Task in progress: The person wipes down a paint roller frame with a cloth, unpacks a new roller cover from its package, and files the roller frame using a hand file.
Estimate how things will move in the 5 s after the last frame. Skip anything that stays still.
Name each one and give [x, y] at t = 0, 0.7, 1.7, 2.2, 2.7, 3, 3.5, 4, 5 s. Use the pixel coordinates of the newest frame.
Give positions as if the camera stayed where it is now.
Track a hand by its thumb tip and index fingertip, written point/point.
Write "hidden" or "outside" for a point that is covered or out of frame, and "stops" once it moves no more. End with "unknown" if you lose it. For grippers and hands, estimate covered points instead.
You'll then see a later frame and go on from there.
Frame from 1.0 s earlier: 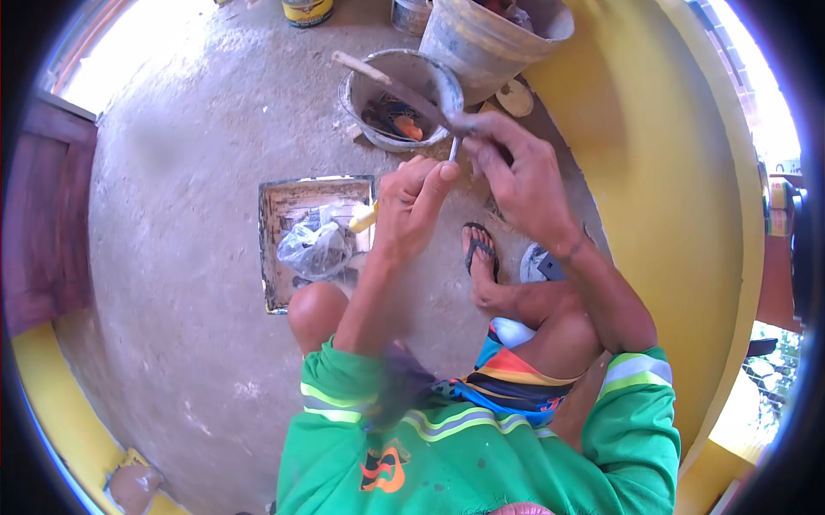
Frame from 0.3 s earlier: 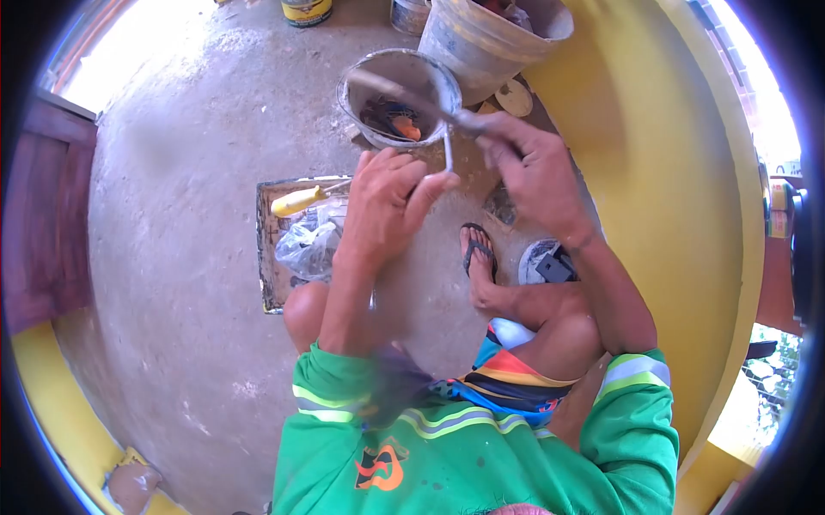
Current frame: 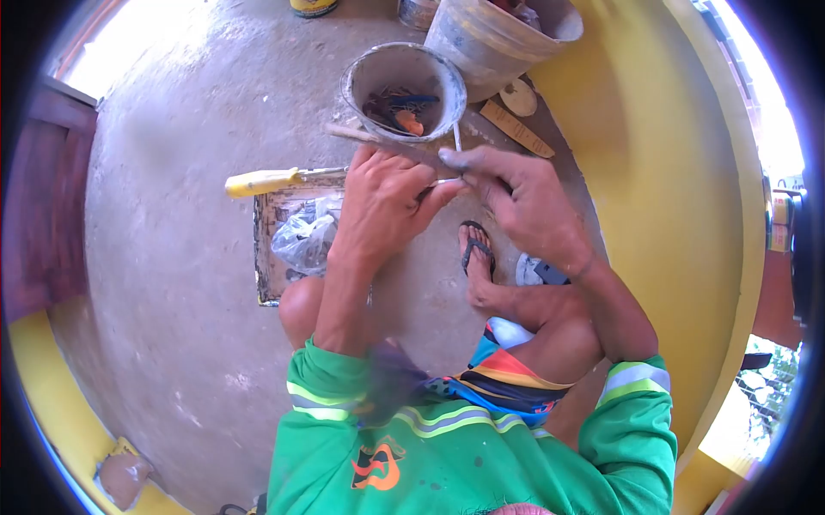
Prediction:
paint roller frame with yellow handle: [338, 171] [330, 175] [440, 198] [398, 181] [362, 177] [440, 159] [440, 157] [281, 198] [253, 123]
long metal hand file: [419, 153] [427, 123] [461, 147] [386, 75] [343, 107] [449, 36] [489, 47] [393, 149] [346, 160]
left hand: [462, 190]/[418, 193] [459, 186]/[416, 194] [409, 145]/[442, 127] [294, 147]/[388, 104] [305, 141]/[399, 104] [416, 154]/[436, 114] [432, 170]/[450, 132] [359, 145]/[343, 89] [277, 136]/[344, 100]
right hand: [477, 178]/[454, 157] [473, 149]/[460, 130] [466, 160]/[459, 145] [443, 145]/[428, 108] [388, 155]/[389, 142] [456, 90]/[464, 101] [478, 79]/[483, 99] [377, 154]/[372, 170] [387, 176]/[350, 150]

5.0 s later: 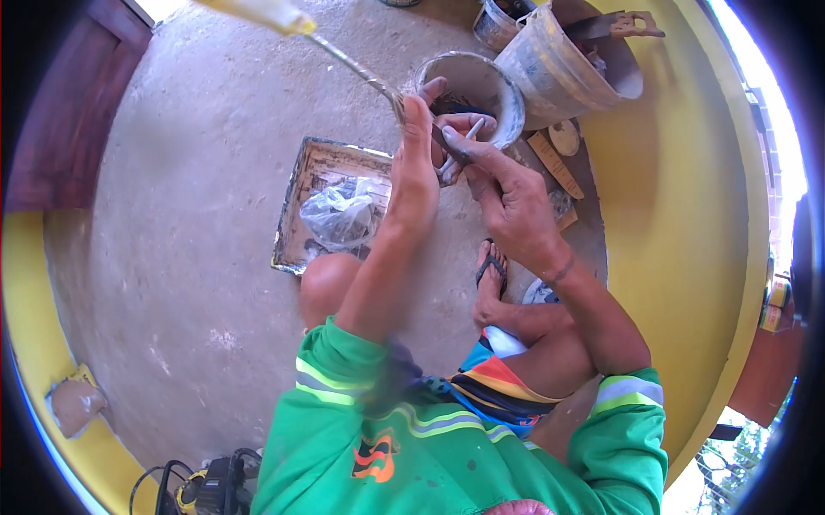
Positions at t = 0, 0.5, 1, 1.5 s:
paint roller frame with yellow handle: [367, 77] [348, 94] [353, 97] [346, 104]
long metal hand file: [447, 142] [429, 117] [426, 128] [430, 108]
left hand: [400, 96]/[450, 90] [392, 101]/[458, 87] [381, 111]/[457, 97] [370, 111]/[452, 97]

